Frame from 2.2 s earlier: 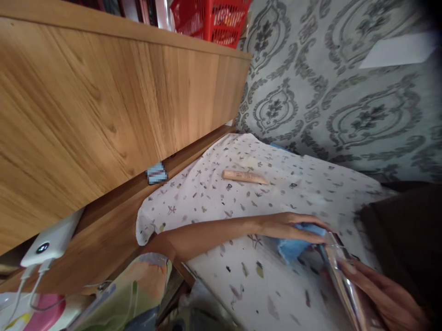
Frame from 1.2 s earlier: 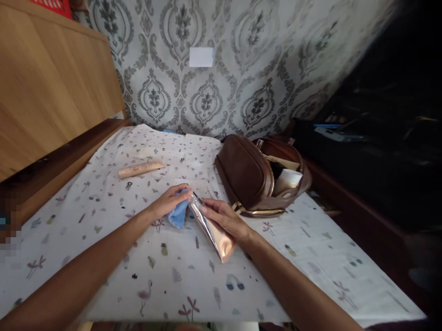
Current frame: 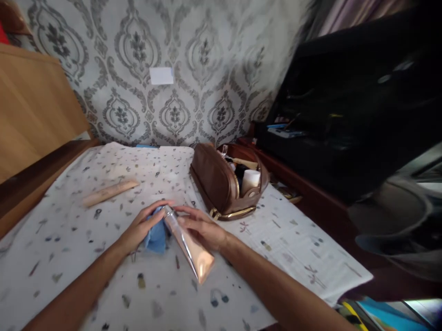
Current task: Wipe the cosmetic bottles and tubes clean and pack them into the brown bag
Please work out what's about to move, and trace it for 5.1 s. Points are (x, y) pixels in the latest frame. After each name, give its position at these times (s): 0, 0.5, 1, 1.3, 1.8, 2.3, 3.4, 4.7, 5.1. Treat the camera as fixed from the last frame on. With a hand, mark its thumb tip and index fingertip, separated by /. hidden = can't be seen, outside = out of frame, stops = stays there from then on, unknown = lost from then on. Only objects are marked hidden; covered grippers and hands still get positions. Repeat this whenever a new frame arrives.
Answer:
shiny rose-gold cosmetic tube: (188, 246) (181, 246) (175, 210) (167, 203) (165, 206) (166, 207) (164, 220) hidden (151, 233)
blue cleaning cloth: (157, 235) (155, 231) (146, 246) (139, 235) (134, 231) (135, 231) (150, 205) (167, 222) (130, 233)
left hand: (166, 209)/(171, 205) (165, 212)/(168, 205) (154, 214)/(172, 215) (155, 206)/(151, 210) (148, 204)/(145, 209) (148, 206)/(147, 209) (148, 202)/(149, 184) (165, 232)/(173, 215) (126, 238)/(131, 234)
right hand: (178, 221)/(172, 211) (175, 219)/(170, 208) (186, 202)/(193, 193) (192, 197)/(194, 196) (195, 193)/(190, 199) (190, 196)/(189, 209) (178, 210)/(185, 219) (170, 228)/(175, 214) (172, 223)/(177, 213)

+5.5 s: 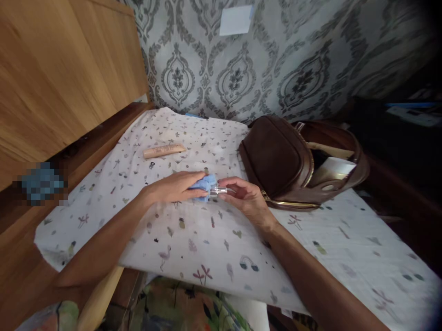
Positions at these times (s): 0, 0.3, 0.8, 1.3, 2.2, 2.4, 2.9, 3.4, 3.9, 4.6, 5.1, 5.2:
shiny rose-gold cosmetic tube: (214, 191) (196, 190) (207, 173) (234, 176) (373, 145) (333, 138) (317, 140) (313, 145) (309, 142) (309, 148) stops
blue cleaning cloth: (203, 187) (182, 184) (184, 159) (203, 153) (299, 121) (290, 129) (277, 144) (275, 149) (273, 156) (250, 155) (180, 141) (176, 140)
left hand: (205, 189)/(201, 184) (185, 193)/(185, 187) (195, 162)/(191, 153) (221, 162)/(208, 141) (318, 122)/(301, 109) (308, 132)/(294, 122) (293, 146)/(281, 138) (289, 153)/(276, 147) (288, 160)/(273, 154) (262, 158)/(249, 154) (187, 143)/(180, 140) (181, 142)/(175, 139)
right hand: (219, 196)/(220, 186) (220, 193)/(220, 186) (243, 178)/(243, 170) (291, 211)/(289, 195) (404, 172)/(413, 164) (361, 159)/(359, 153) (334, 157)/(328, 158) (327, 155)/(323, 157) (326, 160)/(317, 158) (377, 139)/(347, 147) (368, 166)/(342, 164) (361, 165)/(334, 165)

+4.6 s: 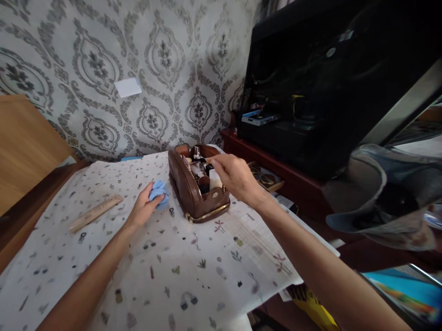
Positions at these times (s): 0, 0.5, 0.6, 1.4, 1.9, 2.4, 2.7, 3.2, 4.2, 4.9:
blue cleaning cloth: (159, 193) (100, 203) (96, 204) (86, 217) (102, 212) (116, 208) (114, 215) (128, 224) (107, 221) (114, 229)
slim beige cosmetic tube: (95, 213) (95, 213) (95, 213) (108, 208) (116, 210) (124, 212) (127, 217) (141, 223) (148, 221) (146, 228)
left hand: (165, 193)/(161, 190) (106, 202)/(102, 200) (101, 204)/(95, 202) (95, 215)/(88, 216) unknown
right hand: (211, 162)/(206, 168) (212, 180)/(207, 181) (211, 180)/(205, 181) (131, 253)/(128, 255) (126, 230)/(127, 214) unknown

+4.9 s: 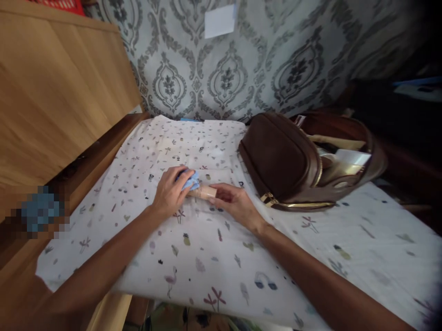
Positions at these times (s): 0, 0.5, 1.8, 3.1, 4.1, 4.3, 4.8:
blue cleaning cloth: (191, 180) (199, 192) (168, 179) (199, 199) (171, 195) (172, 191) (181, 186)
slim beige cosmetic tube: (201, 191) (192, 189) (192, 187) (210, 199) (195, 194) (195, 192) (198, 191)
left hand: (190, 183)/(195, 172) (202, 194)/(204, 184) (169, 179)/(175, 178) (206, 208)/(200, 191) (174, 204)/(170, 199) (174, 194)/(167, 195) (181, 190)/(173, 191)
right hand: (207, 200)/(207, 189) (207, 201)/(206, 188) (212, 194)/(212, 190) (211, 194)/(207, 190) (215, 194)/(214, 184) (215, 190)/(214, 183) (216, 191)/(215, 185)

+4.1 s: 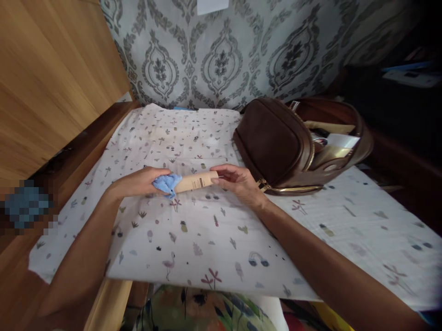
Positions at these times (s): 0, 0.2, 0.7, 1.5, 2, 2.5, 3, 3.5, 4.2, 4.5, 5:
blue cleaning cloth: (166, 185) (167, 181) (177, 176) (199, 191) (184, 183) (186, 182) (184, 182) (182, 180) (183, 181) (185, 183) (186, 185)
slim beige cosmetic tube: (191, 182) (191, 181) (194, 180) (156, 189) (201, 178) (202, 177) (200, 177) (199, 174) (199, 174) (202, 179) (204, 182)
left hand: (170, 193)/(166, 188) (169, 183)/(163, 185) (177, 179)/(169, 181) (195, 193)/(199, 182) (184, 192)/(187, 177) (178, 182)/(185, 171) (182, 186)/(184, 175) (182, 186)/(183, 173) (183, 188)/(183, 174) (183, 190)/(185, 176) (182, 191)/(186, 177)
right hand: (211, 182)/(210, 172) (211, 178)/(210, 171) (212, 178)/(211, 173) (204, 191)/(202, 186) (211, 182)/(210, 171) (212, 173)/(213, 179) (213, 180)/(212, 157) (219, 171)/(217, 162) (221, 169)/(215, 160) (223, 166)/(213, 165) (219, 169)/(213, 169)

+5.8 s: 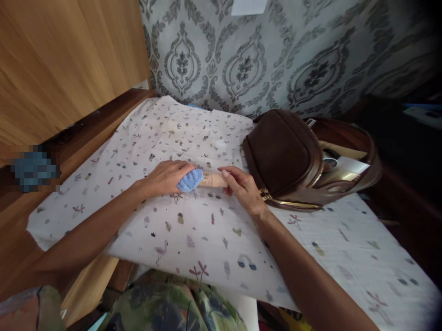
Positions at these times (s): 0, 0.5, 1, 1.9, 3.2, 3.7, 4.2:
blue cleaning cloth: (191, 180) (214, 184) (218, 152) (189, 149) (202, 167) (215, 179) (227, 198)
slim beige cosmetic tube: (209, 180) (171, 174) (216, 183) (211, 175) (212, 177) (226, 190) (257, 180)
left hand: (184, 186)/(194, 171) (214, 188)/(217, 174) (234, 159)/(228, 138) (199, 136)/(198, 150) (218, 160)/(213, 174) (234, 187)/(223, 184) (238, 211)/(228, 203)
right hand: (221, 171)/(217, 173) (230, 169)/(220, 166) (201, 196)/(199, 177) (209, 184)/(213, 176) (230, 168)/(226, 181) (251, 162)/(236, 163) (294, 150)/(267, 158)

